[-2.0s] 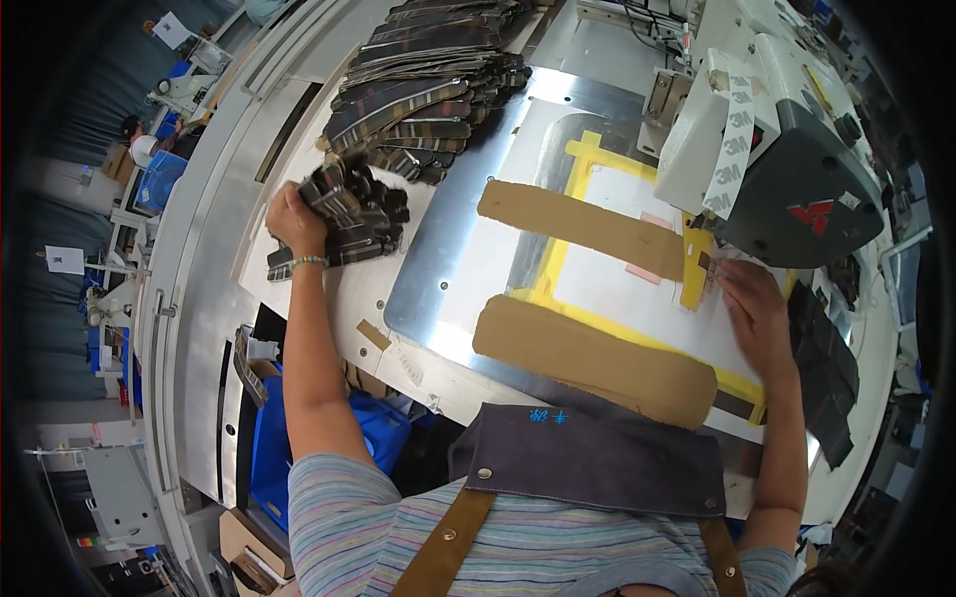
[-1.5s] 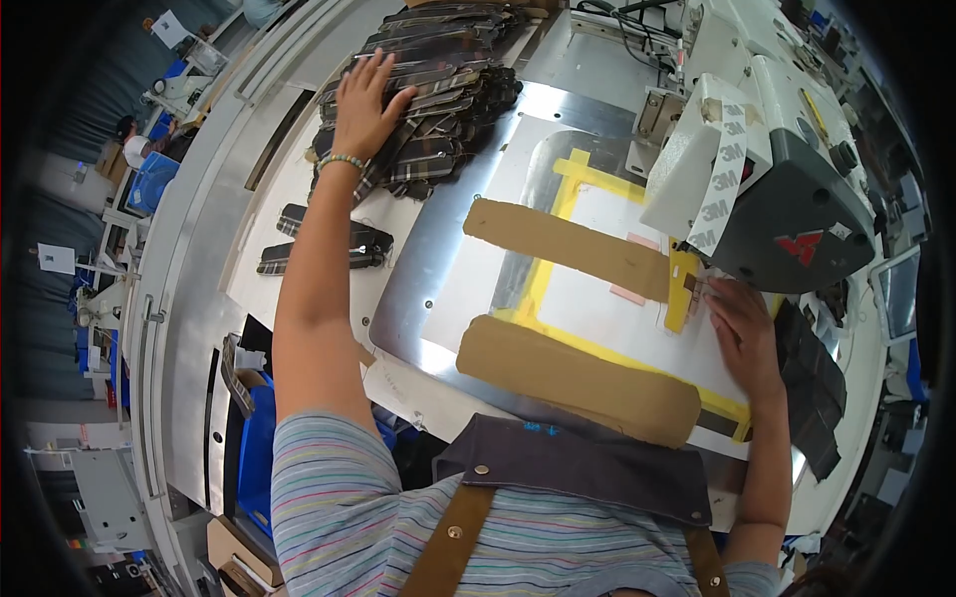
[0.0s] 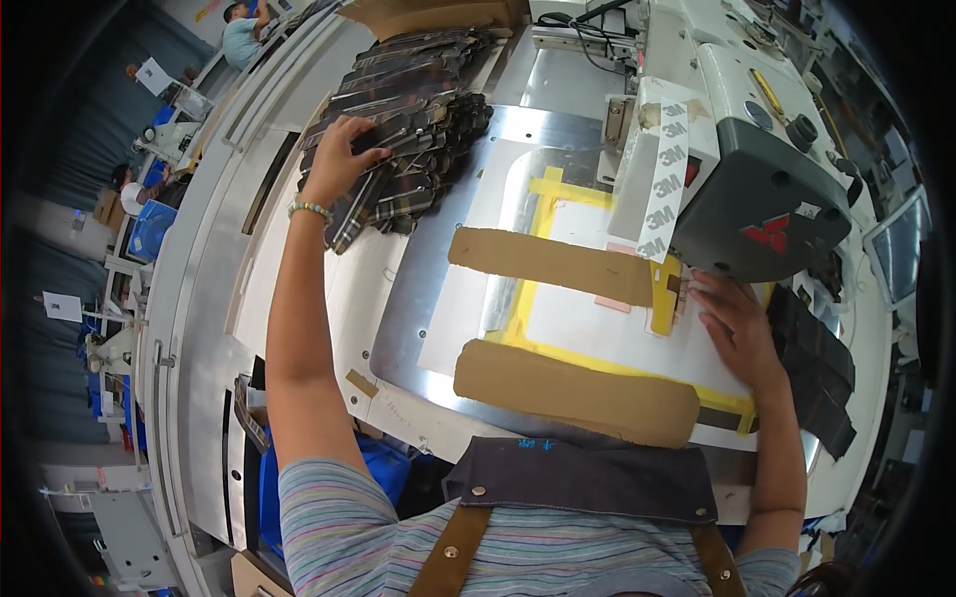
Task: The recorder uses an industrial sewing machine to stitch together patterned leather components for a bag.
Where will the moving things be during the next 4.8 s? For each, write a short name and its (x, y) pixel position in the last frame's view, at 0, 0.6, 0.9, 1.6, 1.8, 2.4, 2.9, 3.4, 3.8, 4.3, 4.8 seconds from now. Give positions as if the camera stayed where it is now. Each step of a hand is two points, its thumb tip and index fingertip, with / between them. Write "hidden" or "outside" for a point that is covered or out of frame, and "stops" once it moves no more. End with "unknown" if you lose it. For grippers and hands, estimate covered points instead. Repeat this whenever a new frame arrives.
small bunch of plaid zipper panels: (356, 197) (346, 183) (352, 173) hidden hidden hidden hidden hidden hidden hidden hidden
plaid panel with zipper: hidden hidden hidden (588, 354) (594, 374) (574, 347) (523, 259) (548, 257) (542, 274) (562, 266) (593, 267)
left hand: (383, 148)/(373, 125) (374, 151)/(371, 123) (360, 162)/(357, 148) (576, 342)/(590, 321) (593, 361)/(593, 348) (577, 325)/(570, 326) (538, 242)/(526, 239) (552, 233)/(536, 232) (549, 251)/(541, 250) (565, 234)/(563, 226) (594, 250)/(588, 241)
right hand: (707, 318)/(699, 297) (710, 345)/(700, 329) (692, 373)/(685, 358) (624, 381)/(621, 353) (645, 403)/(641, 375) (662, 360)/(664, 340) (664, 345)/(657, 309) (668, 346)/(664, 304) (664, 348)/(663, 297) (668, 345)/(667, 302) (674, 338)/(673, 308)

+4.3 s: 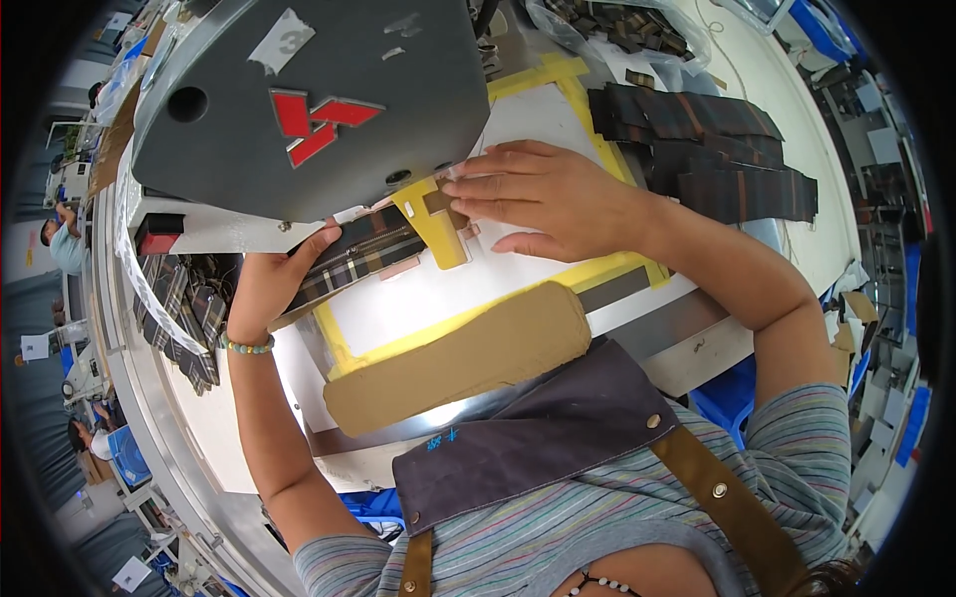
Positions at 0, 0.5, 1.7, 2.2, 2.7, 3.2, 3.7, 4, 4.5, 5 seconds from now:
plaid panel with zipper: (351, 260) (368, 243) (358, 252) (358, 252) (359, 252) (355, 253) (360, 255) (364, 251) (356, 254) (356, 254)
small plaid tab: (639, 79) (639, 79) (639, 79) (639, 79) (639, 79) (639, 79) (639, 79) (639, 79) (600, 74) (481, 295)
left hand: (328, 233)/(325, 225) (367, 221)/(360, 215) (412, 287)/(401, 235) (408, 290)/(401, 235) (410, 292)/(402, 235) (408, 293)/(400, 234) (402, 292)/(396, 235) (403, 289)/(396, 233) (418, 305)/(413, 253) (460, 304)/(470, 299)
right hand: (499, 253)/(465, 212) (501, 242)/(477, 212) (504, 253)/(471, 221) (498, 254)/(473, 223) (505, 252)/(467, 203) (507, 268)/(462, 207) (509, 203)/(493, 165) (645, 61)/(650, 54) (608, 96)/(600, 81) (526, 301)/(502, 284)

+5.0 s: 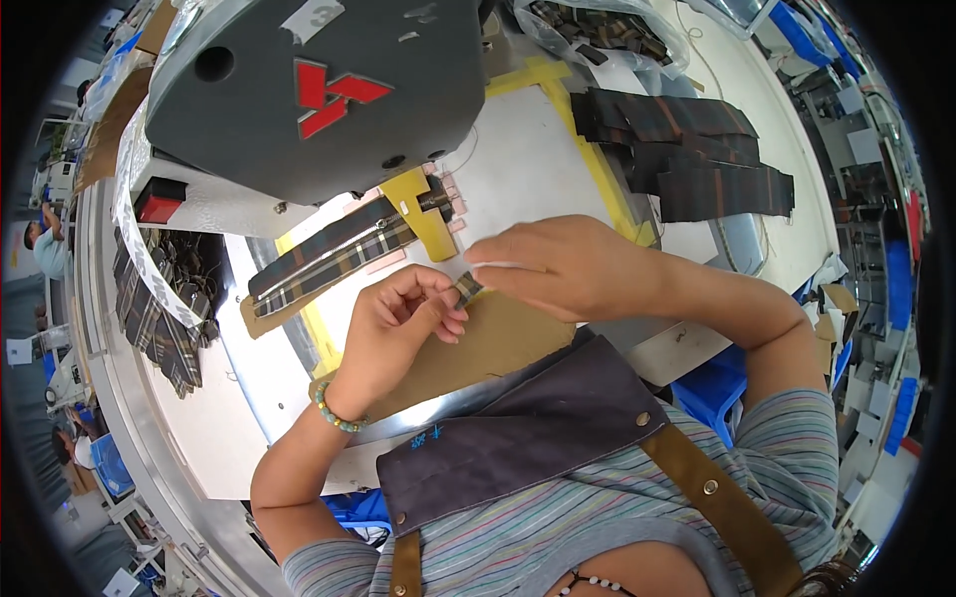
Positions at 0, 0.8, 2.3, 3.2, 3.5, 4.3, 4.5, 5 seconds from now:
small plaid tab: (466, 288) (418, 192) (436, 191) (395, 240) (396, 239) (411, 269) (465, 292) (424, 203)
left hand: (445, 297)/(455, 292) (397, 255)/(393, 220) (428, 266)/(419, 210) (374, 272)/(374, 268) (374, 272)/(373, 270) (386, 285)/(389, 269) (437, 304)/(446, 284) (406, 252)/(396, 210)
right hand: (511, 292)/(487, 276) (467, 203)/(454, 195) (481, 228)/(461, 188) (489, 242)/(456, 211) (491, 243)/(457, 212) (494, 263)/(482, 239) (504, 296)/(488, 286) (464, 207)/(457, 196)

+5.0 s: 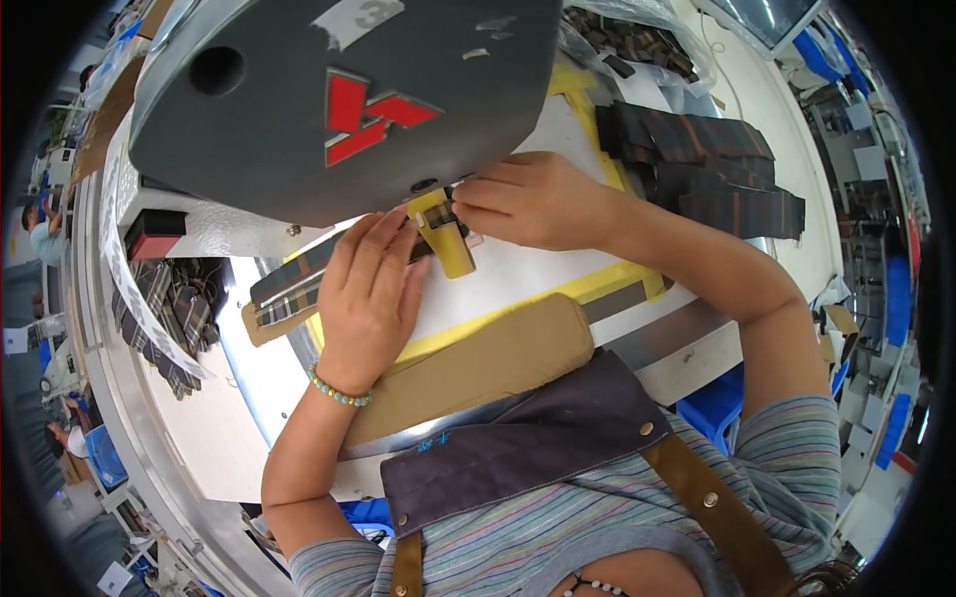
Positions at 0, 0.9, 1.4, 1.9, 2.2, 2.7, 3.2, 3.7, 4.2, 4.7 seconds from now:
plaid panel with zipper: (344, 258) (341, 259) (345, 259) (338, 236) (336, 231) (348, 240) (350, 249) (350, 257) (350, 251) (351, 248)
small plaid tab: (439, 213) (449, 206) (453, 204) (457, 182) (456, 178) (447, 190) (450, 198) (452, 200) hidden hidden
long dark striped strip: (738, 209) (738, 209) (738, 209) (738, 209) (738, 209) (738, 209) (730, 202) (670, 191) (593, 157) (600, 151)
left hand: (418, 264)/(411, 221) (444, 284)/(438, 218) (440, 281)/(438, 220) (442, 244)/(435, 185) (436, 238)/(428, 180) (438, 264)/(433, 204) (415, 267)/(424, 220) (440, 245)/(437, 230) (459, 261)/(458, 212) (465, 263)/(461, 207)
right hand: (481, 220)/(475, 208) (490, 237)/(467, 213) (492, 212)/(476, 170) (489, 184)/(480, 146) (485, 176)/(476, 136) (495, 216)/(484, 176) (706, 201)/(709, 189) (602, 143)/(595, 127) (492, 165)/(492, 163) (509, 134)/(503, 124)

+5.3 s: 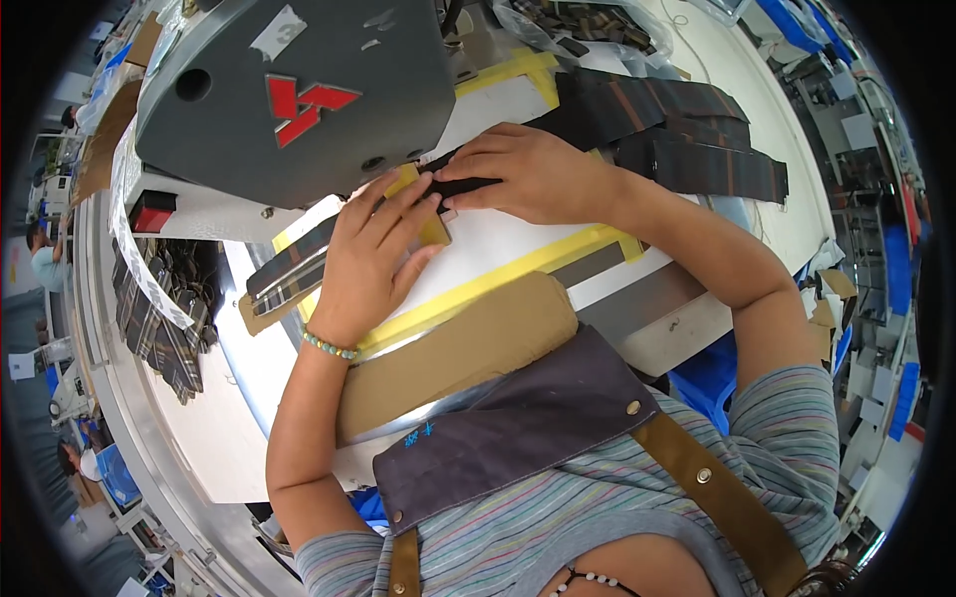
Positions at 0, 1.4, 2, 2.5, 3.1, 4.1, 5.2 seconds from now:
plaid panel with zipper: (332, 245) (330, 237) (319, 221) (312, 222) (325, 236) stops
small plaid tab: hidden hidden hidden hidden (408, 181) (432, 176) (422, 189)
long dark striped strip: (565, 131) (569, 125) (563, 103) (556, 91) (562, 114) (568, 126) (562, 127)
left hand: (429, 252)/(430, 200) (387, 236)/(403, 193) (372, 218)/(391, 177) (350, 185)/(345, 171) (390, 189)/(389, 193) (430, 228)/(430, 194) (408, 242)/(399, 188)
right hand: (478, 207)/(455, 207) (480, 199)/(454, 197) (467, 174)/(444, 171) (472, 149)/(445, 138) (473, 206)/(440, 178) (488, 203)/(449, 192) (490, 202)/(447, 191)

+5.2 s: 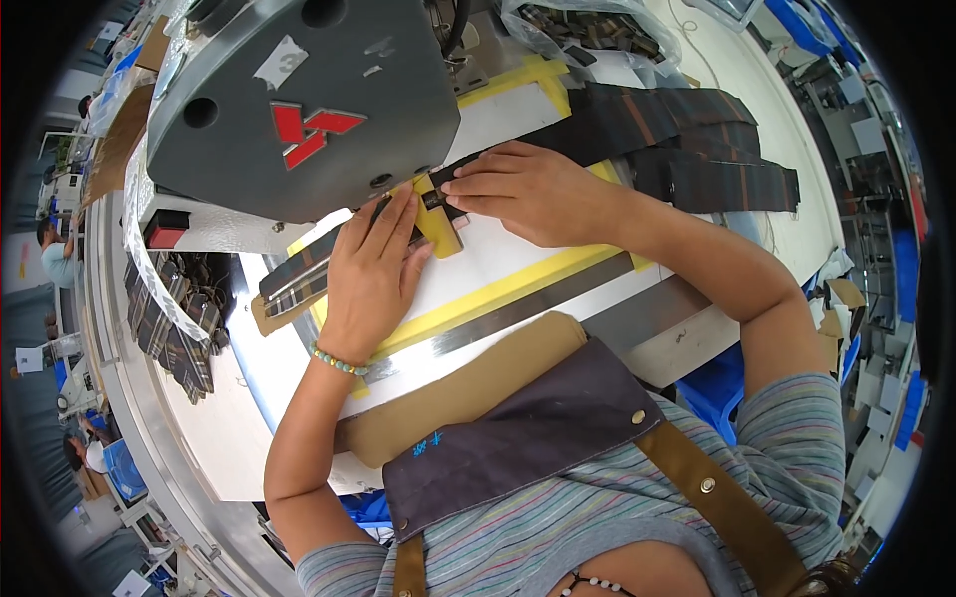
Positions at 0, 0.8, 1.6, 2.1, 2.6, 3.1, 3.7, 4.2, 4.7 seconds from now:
plaid panel with zipper: (341, 248) (339, 244) (325, 224) (327, 235) (329, 239) (326, 240) (324, 242) stops
small plaid tab: (432, 199) (430, 194) (425, 183) (422, 177) (424, 181) hidden hidden hidden hidden
long dark striped strip: (571, 137) (570, 132) (567, 100) (563, 113) (566, 117) (568, 115) (563, 113) (569, 119) (570, 121)
left hand: (418, 250)/(409, 197) (425, 260)/(413, 195) (399, 213)/(390, 184) (400, 223)/(399, 185) (403, 234)/(400, 188) (403, 236)/(397, 191) (399, 236)/(384, 200) stops
right hand: (500, 212)/(457, 200) (490, 209)/(457, 195) (485, 160)/(465, 155) (470, 212)/(441, 189) (472, 205)/(451, 176) (473, 204)/(450, 174) (472, 195)/(449, 169) (477, 198)/(452, 172) (479, 204)/(455, 177)

